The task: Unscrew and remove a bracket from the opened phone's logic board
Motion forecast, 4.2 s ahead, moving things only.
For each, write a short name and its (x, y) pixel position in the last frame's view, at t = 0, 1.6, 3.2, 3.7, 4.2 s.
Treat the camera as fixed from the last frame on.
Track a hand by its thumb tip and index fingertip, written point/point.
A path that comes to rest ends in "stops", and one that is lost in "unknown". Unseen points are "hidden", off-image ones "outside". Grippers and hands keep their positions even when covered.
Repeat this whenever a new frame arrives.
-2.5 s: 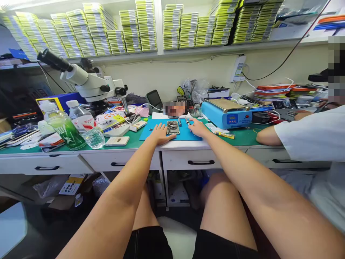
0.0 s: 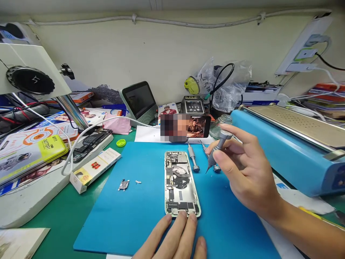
gray precision screwdriver: (218, 148) (201, 163) (196, 155) stops
right hand: (214, 149)/(217, 125) (204, 161)/(194, 165) (196, 169)/(197, 171) (196, 167)/(199, 171) (197, 165)/(198, 170)

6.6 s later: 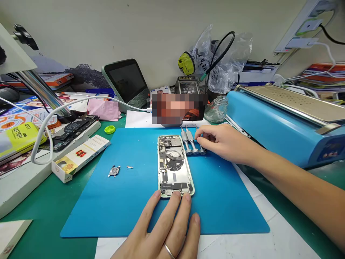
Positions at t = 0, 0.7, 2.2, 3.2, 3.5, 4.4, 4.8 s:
small metal bracket: (114, 171) (114, 171) (114, 171) hidden hidden hidden (144, 158)
right hand: (197, 138)/(196, 144) (195, 139)/(193, 144) (190, 137)/(189, 142) (112, 169)/(113, 174) (113, 172)/(117, 177) (121, 163)/(119, 173) (147, 162)/(133, 162)

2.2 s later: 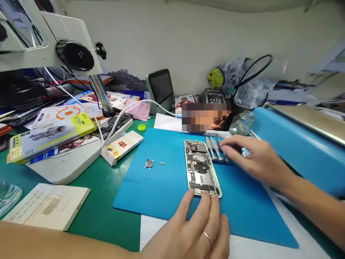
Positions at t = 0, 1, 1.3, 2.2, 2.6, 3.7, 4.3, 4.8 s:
small metal bracket: (149, 164) hidden hidden hidden (187, 158) (201, 168) (196, 174) (191, 172)
left hand: (221, 235)/(226, 214) (225, 256)/(227, 216) outside/(227, 218) (227, 258)/(227, 216) (222, 239)/(227, 214) unknown
right hand: (222, 147)/(219, 151) (149, 163)/(148, 168) (150, 166)/(151, 171) (156, 159)/(153, 168) (190, 162)/(178, 160) (206, 168)/(196, 163) (202, 175)/(192, 179) (197, 174)/(190, 179)

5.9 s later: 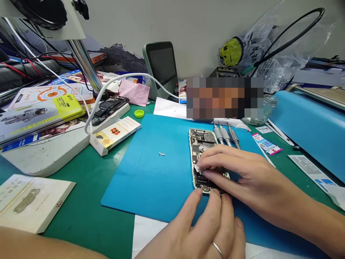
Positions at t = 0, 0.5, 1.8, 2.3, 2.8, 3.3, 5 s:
left hand: (227, 238)/(238, 218) (227, 238)/(238, 220) (224, 232)/(231, 215) (230, 226)/(233, 218) (234, 235)/(236, 218) (235, 237)/(237, 221) (225, 241)/(230, 220)

